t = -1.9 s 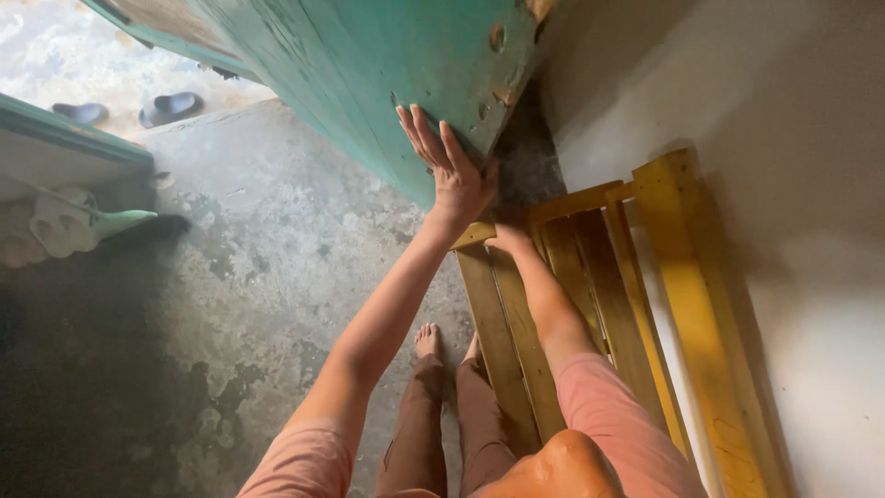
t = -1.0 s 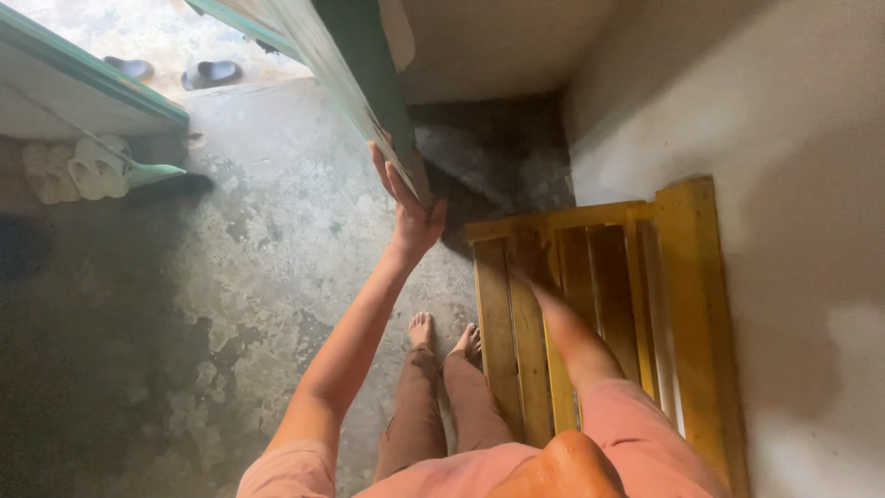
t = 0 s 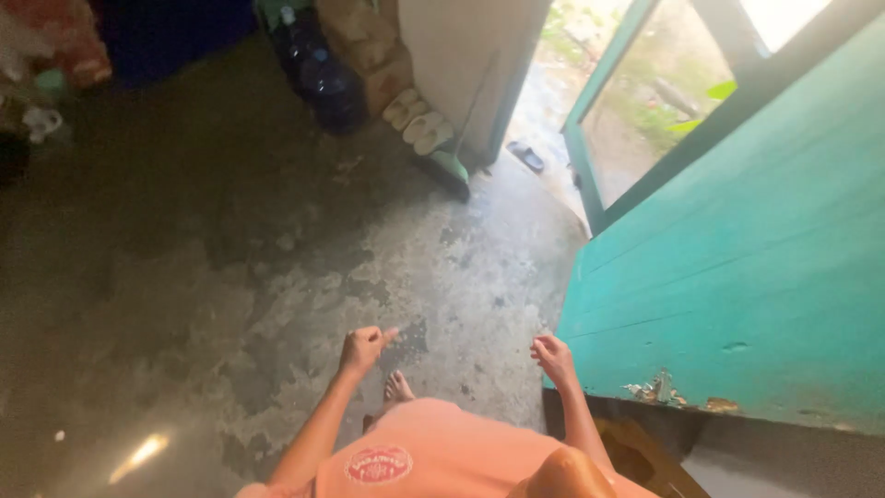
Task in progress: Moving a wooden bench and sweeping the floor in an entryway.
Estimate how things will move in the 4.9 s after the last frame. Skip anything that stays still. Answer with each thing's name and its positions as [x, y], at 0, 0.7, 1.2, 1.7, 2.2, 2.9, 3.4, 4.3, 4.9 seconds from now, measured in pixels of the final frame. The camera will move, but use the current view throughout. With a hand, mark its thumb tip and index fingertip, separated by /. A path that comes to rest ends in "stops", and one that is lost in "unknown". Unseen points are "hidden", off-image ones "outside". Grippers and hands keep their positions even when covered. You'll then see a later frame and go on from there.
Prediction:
left hand: [392, 333]/[376, 347] [291, 244]/[291, 243] [211, 304]/[206, 309] [43, 351]/[28, 359] outside outside outside outside [101, 190]/[111, 183]
right hand: [532, 341]/[530, 338] [413, 209]/[409, 210] [259, 170]/[256, 175] [67, 252]/[54, 256] outside outside outside outside [189, 278]/[204, 277]

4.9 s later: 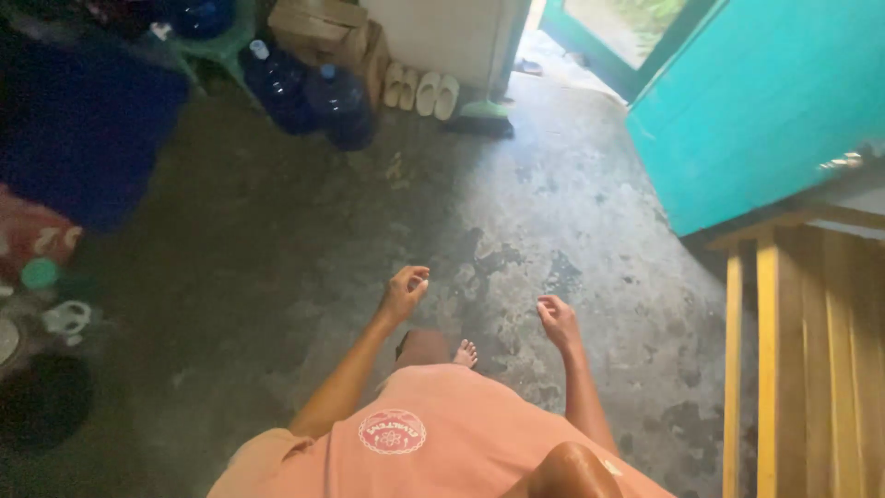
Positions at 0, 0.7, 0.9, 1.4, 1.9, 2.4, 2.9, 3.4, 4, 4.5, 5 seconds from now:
green broom with black bristles: [488, 86] [488, 86] [488, 86] [500, 113] [489, 107] [393, 169] [368, 371] outside outside outside outside
left hand: [426, 283]/[426, 271] [415, 88]/[412, 77] [416, 52]/[415, 45] [433, 33]/[429, 31] [431, 24]/[423, 24] [455, 162]/[443, 169] [541, 345]/[536, 359] outside outside outside outside
right hand: [537, 307]/[538, 300] [513, 73]/[513, 74] [512, 19]/[513, 19] outside outside [418, 49]/[414, 48] [382, 269]/[377, 264] outside outside outside outside

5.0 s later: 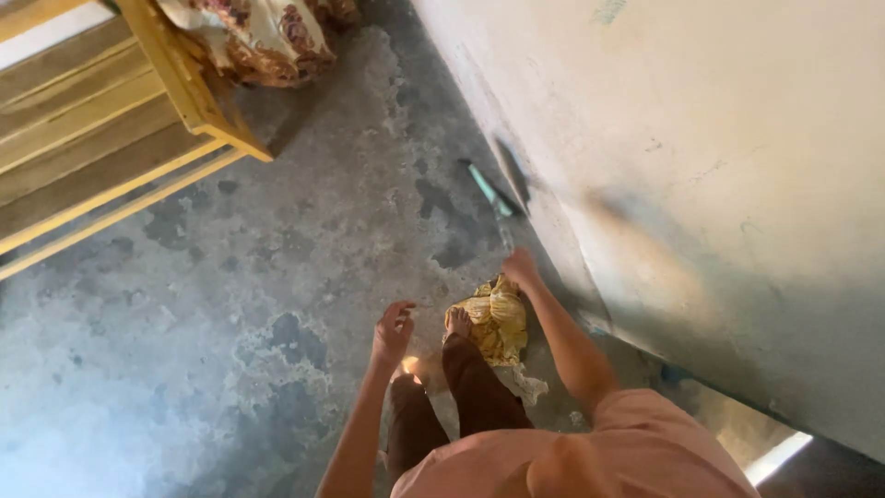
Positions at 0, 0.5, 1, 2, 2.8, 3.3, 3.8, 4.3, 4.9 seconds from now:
green broom with black bristles: [501, 214] [373, 288] [448, 264] [221, 335] [141, 360] outside outside outside outside
left hand: [408, 317]/[411, 304] [379, 355]/[377, 341] [309, 424]/[305, 412] outside outside outside outside outside outside
right hand: [506, 258]/[509, 263] [400, 304]/[403, 308] [438, 294]/[440, 287] [237, 363]/[234, 362] [149, 362]/[146, 360] outside outside outside outside

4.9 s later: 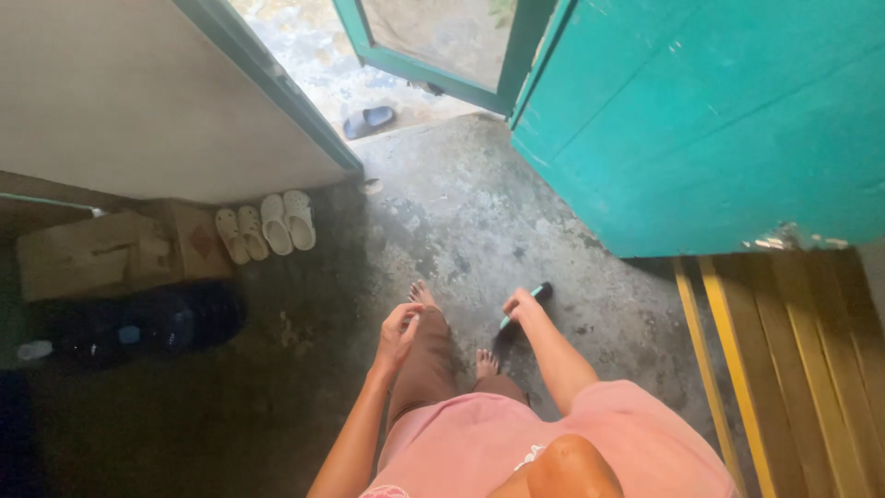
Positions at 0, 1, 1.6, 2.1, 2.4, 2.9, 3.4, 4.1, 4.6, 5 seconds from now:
green broom with black bristles: [523, 307] [485, 178] [373, 63] [384, 157] [318, 203] [287, 197] [272, 189] [274, 308] [269, 478] outside
left hand: [416, 318]/[421, 307] [355, 178]/[360, 168] [339, 152]/[339, 142] [320, 287]/[312, 280] [330, 328]/[320, 324] [288, 332]/[282, 334] [292, 291]/[280, 296] [351, 357]/[341, 369] outside outside
right hand: [508, 292]/[512, 292] [469, 172]/[473, 169] [402, 84]/[407, 87] [416, 142]/[418, 140] [331, 166]/[333, 167] [271, 152]/[278, 146] [248, 138]/[249, 139] [241, 253]/[229, 243] [238, 415]/[232, 396] outside

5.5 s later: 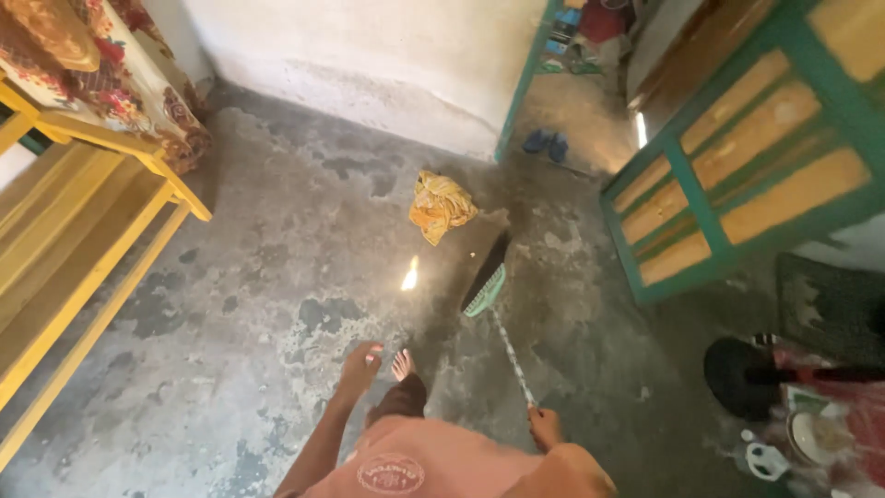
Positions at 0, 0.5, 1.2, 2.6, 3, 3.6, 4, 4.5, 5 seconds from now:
green broom with black bristles: [501, 329] [486, 214] [432, 86] [352, 117] [273, 202] [205, 215] [180, 303] [174, 266] [107, 472]
left hand: [379, 356]/[382, 342] [390, 209]/[395, 194] [397, 135]/[395, 124] [373, 153]/[363, 151] [315, 205]/[306, 205] [243, 268]/[233, 272] [195, 328]/[185, 329] [124, 372]/[114, 370] outside
right hand: [527, 400]/[529, 420] [528, 256]/[535, 262] [461, 80]/[463, 78] [344, 128]/[348, 129] [281, 190]/[284, 189] [231, 228]/[229, 226] [196, 289]/[196, 290] [190, 264]/[198, 260] [137, 401]/[139, 400]

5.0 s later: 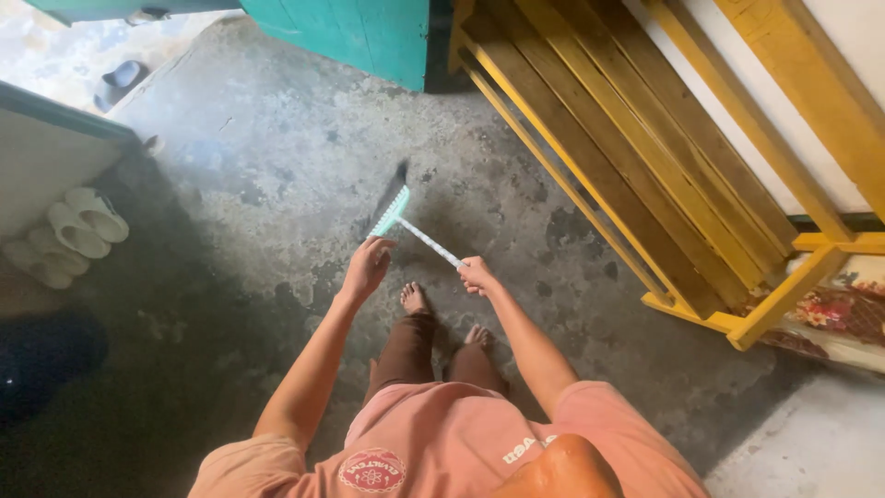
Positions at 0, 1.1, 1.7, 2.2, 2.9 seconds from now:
green broom with black bristles: [415, 231] [363, 130] [177, 61] [231, 28] outside
left hand: [387, 253]/[393, 243] [285, 148]/[288, 136] [44, 76]/[45, 62] outside outside
right hand: [460, 268]/[460, 270] [396, 161]/[396, 165] [213, 83]/[217, 87] [217, 48]/[225, 56] outside

